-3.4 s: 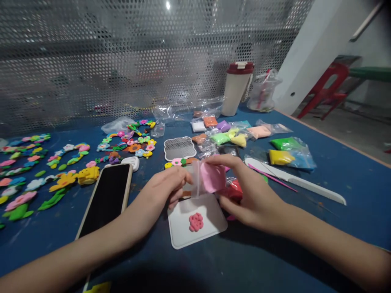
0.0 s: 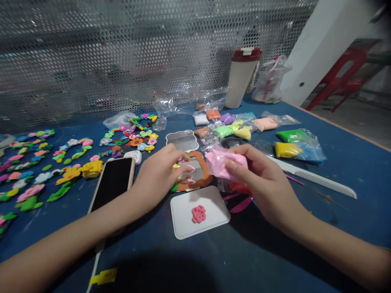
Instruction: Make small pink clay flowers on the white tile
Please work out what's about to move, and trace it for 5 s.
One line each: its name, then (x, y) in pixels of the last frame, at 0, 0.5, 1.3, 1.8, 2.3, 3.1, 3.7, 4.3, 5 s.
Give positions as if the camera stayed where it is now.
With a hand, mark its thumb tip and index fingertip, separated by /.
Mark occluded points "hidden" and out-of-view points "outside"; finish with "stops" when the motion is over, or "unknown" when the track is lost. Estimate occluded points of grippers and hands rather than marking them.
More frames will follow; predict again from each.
bag of light pink clay: (226, 164) (226, 167) (223, 172) (232, 157) (230, 159) (223, 165) (213, 191) (220, 175) (224, 193)
left hand: (190, 165)/(188, 166) (187, 170)/(188, 175) (200, 174)/(203, 170) (185, 149)/(183, 157) (200, 171)/(202, 164) (193, 169)/(203, 173) (207, 197)/(196, 198) (203, 178)/(197, 191) (209, 179)/(203, 194)
right hand: (227, 163)/(227, 164) (223, 166)/(223, 166) (219, 171)/(219, 169) (235, 155)/(233, 156) (231, 158)/(229, 159) (222, 168)/(221, 157) (213, 194)/(205, 195) (213, 183)/(207, 171) (219, 178)/(220, 188)

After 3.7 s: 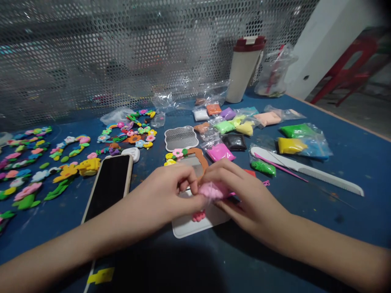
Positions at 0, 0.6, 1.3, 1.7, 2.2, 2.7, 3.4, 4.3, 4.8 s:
bag of light pink clay: (213, 190) (219, 174) (224, 194) (259, 161) (259, 145) stops
coral pink clay lump: hidden hidden hidden (188, 173) (200, 186) (212, 199) (208, 179) (206, 185) (209, 198)
left hand: (206, 196)/(195, 198) (202, 176)/(195, 190) (209, 177)/(202, 194) (207, 178)/(215, 182) (204, 175)/(184, 203) (214, 196)/(201, 215) (212, 190)/(217, 186) (211, 189)/(209, 197) (207, 203)/(204, 223)
right hand: (212, 194)/(203, 195) (212, 182)/(206, 169) (219, 176)/(220, 187) (238, 146)/(245, 151) (219, 164)/(220, 176) (207, 200)/(217, 215) (216, 191)/(218, 194) (226, 157)/(233, 170) (210, 195)/(218, 209)

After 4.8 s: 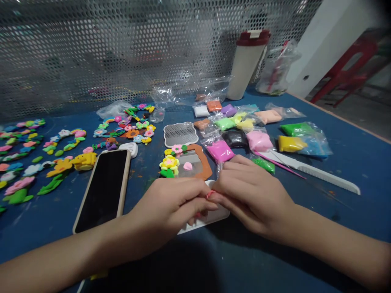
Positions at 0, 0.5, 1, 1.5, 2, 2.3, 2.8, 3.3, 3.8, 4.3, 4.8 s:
coral pink clay lump: (210, 195) (211, 184) (214, 184) (210, 191) (210, 189) (210, 187) (212, 181) (213, 174) (223, 174) (211, 200) (205, 181)
left hand: (207, 199)/(204, 219) (212, 199)/(217, 204) (219, 195)/(220, 217) (217, 194)/(217, 216) (215, 202)/(213, 227) (222, 202)/(222, 207) (216, 191)/(205, 219) (216, 195)/(220, 196) (217, 192)/(217, 211) (219, 205)/(213, 231) (210, 190)/(207, 205)
right hand: (211, 191)/(218, 206) (210, 184)/(201, 175) (226, 165)/(226, 181) (210, 178)/(222, 197) (205, 188)/(216, 205) (221, 155)/(232, 174) (216, 192)/(216, 208) (215, 173)/(214, 164) (222, 168)/(231, 186) (210, 184)/(218, 216) (212, 172)/(227, 192)

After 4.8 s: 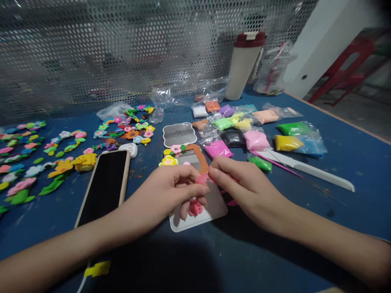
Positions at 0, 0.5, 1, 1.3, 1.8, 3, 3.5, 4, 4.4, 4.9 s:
coral pink clay lump: (202, 179) hidden hidden hidden (202, 175) (206, 177) (201, 177) (196, 176) (211, 173) (203, 191)
left hand: (207, 188)/(204, 202) (213, 181)/(204, 211) (216, 179)/(206, 191) (210, 172)/(208, 197) (204, 171)/(199, 187) (204, 171)/(202, 196) (207, 174)/(205, 194) (203, 179)/(209, 168) (189, 174)/(193, 142) (179, 217)/(179, 210)
right hand: (209, 170)/(223, 189) (204, 180)/(213, 187) (214, 177)/(211, 185) (206, 178)/(204, 183) (203, 180)/(197, 163) (205, 182)/(194, 168) (208, 182)/(190, 162) (208, 177)/(198, 177) (214, 173)/(213, 176) (210, 191)/(197, 190)

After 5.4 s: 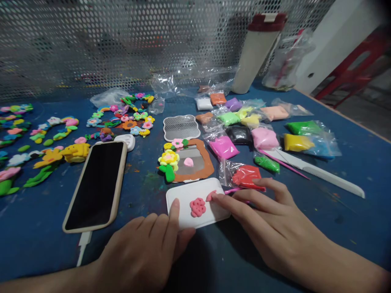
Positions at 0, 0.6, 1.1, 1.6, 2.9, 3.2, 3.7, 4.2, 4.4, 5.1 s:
coral pink clay lump: (211, 196) (214, 199) (215, 198) (214, 202) (217, 208) (217, 211) (222, 209) (225, 213) (224, 193) hidden
left hand: (189, 229)/(183, 207) (192, 235)/(179, 207) (193, 236)/(176, 210) (191, 235)/(177, 210) (191, 237)/(179, 208) (191, 235)/(177, 210) (191, 236)/(183, 209) (192, 235)/(183, 208) (190, 235)/(183, 210) (187, 235)/(180, 209)
right hand: (245, 213)/(219, 200) (228, 217)/(209, 204) (233, 228)/(212, 205) (224, 215)/(211, 194) (234, 226)/(223, 223) (241, 227)/(222, 213) (236, 227)/(225, 215) (242, 228)/(228, 222) (243, 212)/(226, 197) (212, 188)/(217, 194)

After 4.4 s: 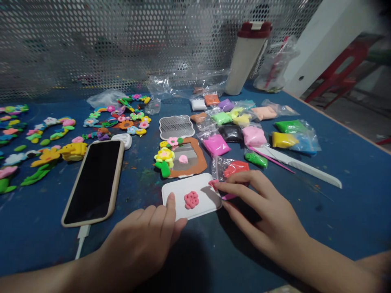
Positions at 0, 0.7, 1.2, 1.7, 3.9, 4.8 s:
coral pink clay lump: (213, 184) hidden hidden hidden (205, 181) (202, 181)
left hand: (182, 221)/(176, 201) (179, 219)/(174, 200) (181, 221)/(176, 200) (180, 219)/(177, 202) (71, 189)/(77, 181) (70, 194)/(76, 181)
right hand: (230, 199)/(215, 187) (204, 180)/(208, 186) (206, 184)/(207, 190) (204, 180)/(206, 185) (224, 175)/(201, 176) (207, 177)/(207, 184)

